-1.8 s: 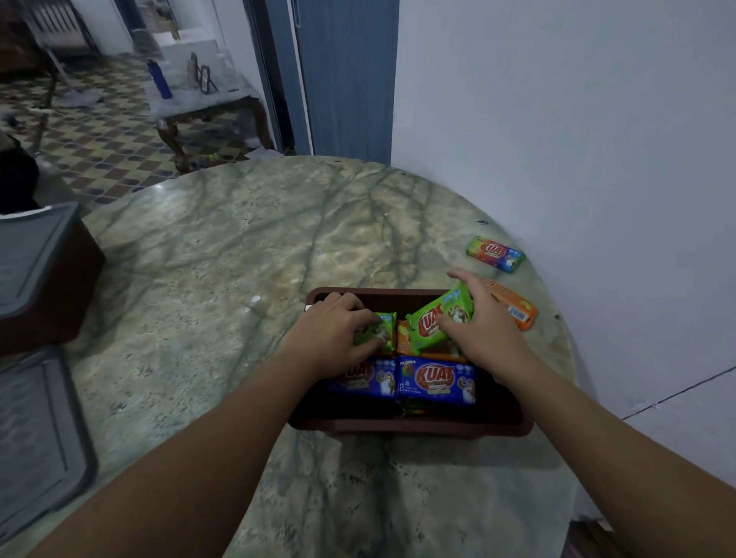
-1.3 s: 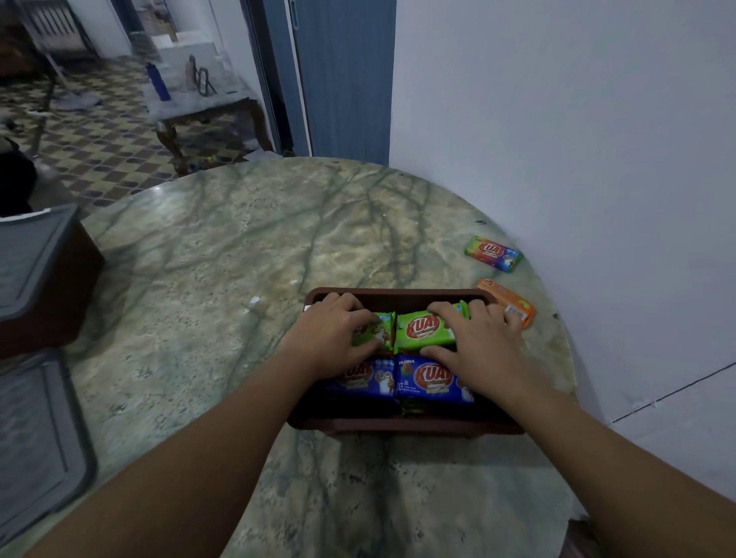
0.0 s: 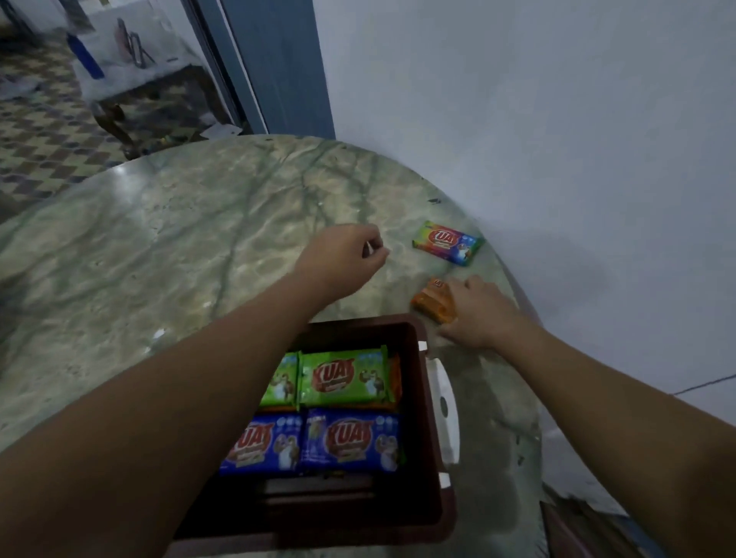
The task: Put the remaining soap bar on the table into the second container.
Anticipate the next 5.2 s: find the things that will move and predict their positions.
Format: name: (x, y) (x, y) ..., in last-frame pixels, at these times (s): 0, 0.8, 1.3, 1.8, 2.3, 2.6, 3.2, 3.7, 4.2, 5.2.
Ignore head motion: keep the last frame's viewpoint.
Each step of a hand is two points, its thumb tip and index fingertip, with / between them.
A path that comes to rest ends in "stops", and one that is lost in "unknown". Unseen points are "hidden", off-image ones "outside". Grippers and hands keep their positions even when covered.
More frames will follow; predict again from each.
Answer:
orange soap bar: (437, 301) (443, 311) (450, 275) (370, 293) (362, 413) (355, 416) (353, 413) (354, 410) (355, 406) (356, 403)
rainbow-colored soap bar: (447, 243) (447, 255) (391, 238) (294, 290) (291, 400) (295, 408) (297, 397) (297, 395) (289, 384) (299, 388)
left hand: (385, 250)/(376, 254) (434, 270)/(444, 226) (390, 272)/(370, 223) (290, 336)/(261, 286) (269, 476)/(255, 389) (267, 477)/(263, 394) (245, 436)/(258, 404) (234, 421)/(255, 402) (252, 471)/(242, 408) (265, 484)/(279, 396)
right hand: (433, 329)/(450, 289) (442, 338)/(458, 294) (432, 298)/(463, 273) (343, 345)/(370, 278) (338, 491)/(328, 397) (329, 489)/(321, 396) (330, 488)/(327, 402) stops

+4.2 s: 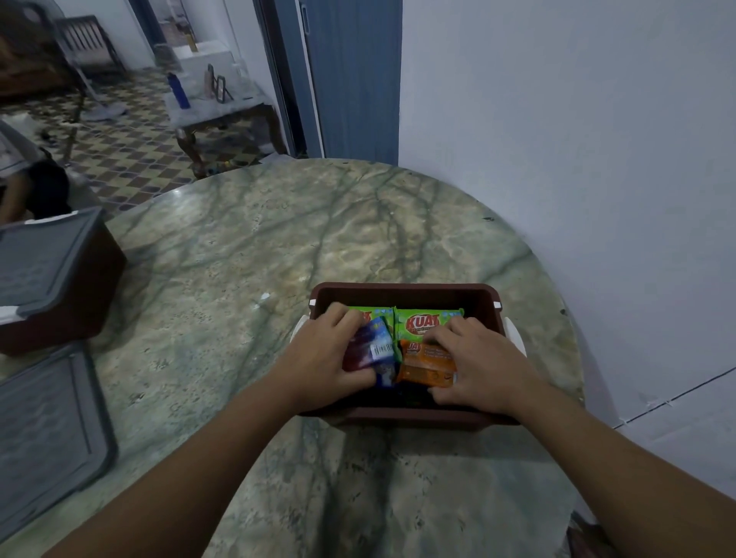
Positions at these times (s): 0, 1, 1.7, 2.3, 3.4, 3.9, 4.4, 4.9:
orange soap bar: (428, 362) (427, 364) (433, 364) (430, 364) outside stops
rainbow-colored soap bar: (368, 346) (367, 360) (367, 359) (367, 361) (166, 484) stops
brown plastic container: (408, 357) (408, 357) (408, 357) (408, 357) (404, 357) (329, 411) (233, 463) (167, 515)
left hand: (378, 368)/(367, 329) (375, 390)/(384, 332) (379, 386)/(381, 335) (379, 385)/(382, 335) (322, 323)/(316, 315) (241, 356)/(246, 342) (150, 407)/(150, 395) (102, 432)/(106, 419)
right hand: (429, 394)/(424, 340) (430, 393)/(424, 339) (435, 343)/(415, 326) (424, 394)/(410, 336) (485, 343)/(488, 324) (405, 415)/(414, 400) (318, 471)/(324, 448) (248, 547)/(262, 519)

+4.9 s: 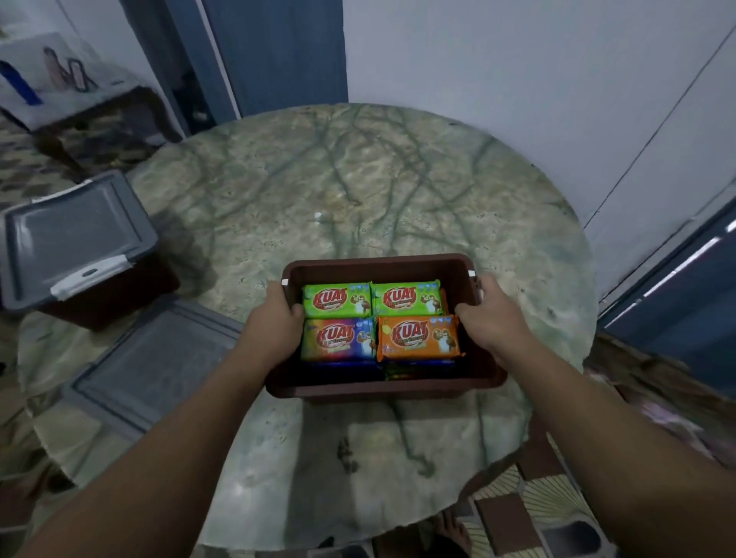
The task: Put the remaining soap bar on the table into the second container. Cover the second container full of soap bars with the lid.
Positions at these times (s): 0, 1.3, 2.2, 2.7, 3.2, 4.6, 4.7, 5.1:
brown plastic container: (383, 329) (288, 425) stops
gray plastic lid: (159, 370) (195, 379) (203, 350) (285, 315) (375, 334) (323, 344) (309, 344) (311, 344)
left hand: (297, 302)/(288, 298) (162, 332)/(135, 323) (136, 318)/(110, 326) (185, 278)/(165, 297) (287, 292)/(252, 307) (242, 304)/(244, 311) (229, 303)/(231, 312) (219, 300)/(198, 313)
right hand: (462, 304)/(461, 287) (183, 352)/(192, 329) (184, 341)/(231, 291) (320, 273)/(368, 254) (432, 294)/(470, 281) (373, 319)/(421, 337) (365, 323)/(411, 338) (356, 319)/(407, 333)

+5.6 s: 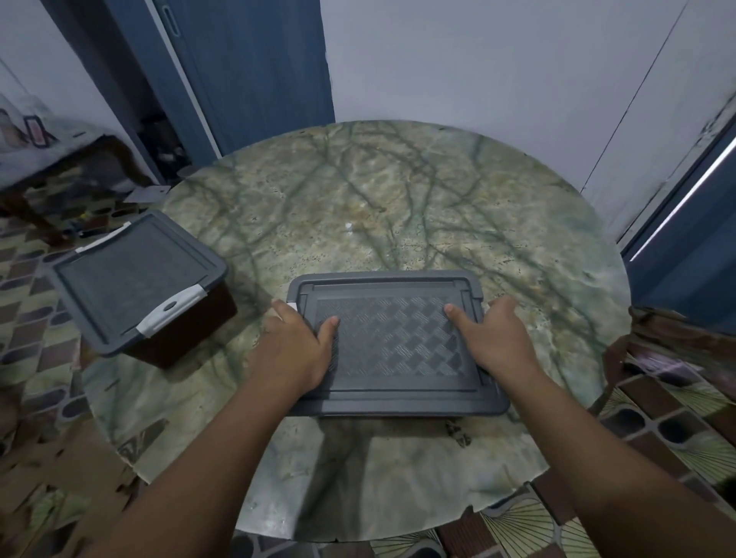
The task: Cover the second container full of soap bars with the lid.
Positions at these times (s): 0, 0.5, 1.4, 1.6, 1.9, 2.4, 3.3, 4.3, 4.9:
brown plastic container: (391, 418) (391, 418) (399, 351) (399, 340) (399, 338) (412, 277) (414, 223) (409, 217) (409, 217)
gray plastic lid: (389, 341) (388, 340) (398, 325) (399, 309) (399, 307) (412, 247) (414, 198) (401, 197) (401, 197)
brown container with gray lid and white latches: (140, 288) (140, 288) (140, 288) (140, 288) (140, 288) (140, 288) (140, 288) (143, 282) (224, 261)
left hand: (334, 314)/(272, 295) (334, 314)/(274, 296) (343, 279)/(322, 303) (338, 292)/(329, 315) (340, 287)/(332, 308) (358, 234)/(353, 254) (364, 191)/(352, 203) (96, 300)/(83, 322) (182, 265)/(170, 282)
right hand: (449, 303)/(489, 308) (470, 305)/(476, 303) (451, 299)/(510, 287) (451, 307)/(464, 319) (458, 302)/(461, 322) (462, 239)/(465, 259) (456, 197)/(476, 198) (201, 252)/(214, 261) (276, 259)/(282, 272)

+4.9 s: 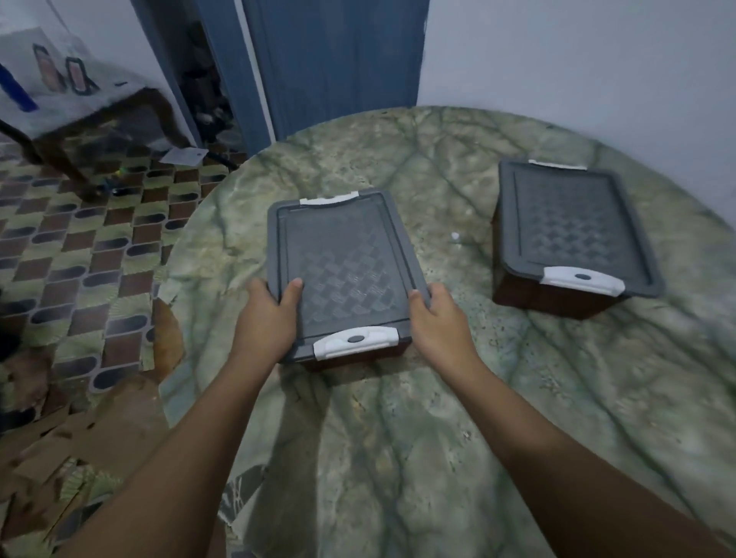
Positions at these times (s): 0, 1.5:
brown container with gray lid and white latches: (343, 276) (411, 208)
left hand: (295, 277)/(275, 294) (360, 188)/(342, 204)
right hand: (417, 286)/(417, 300) (462, 233)/(464, 249)

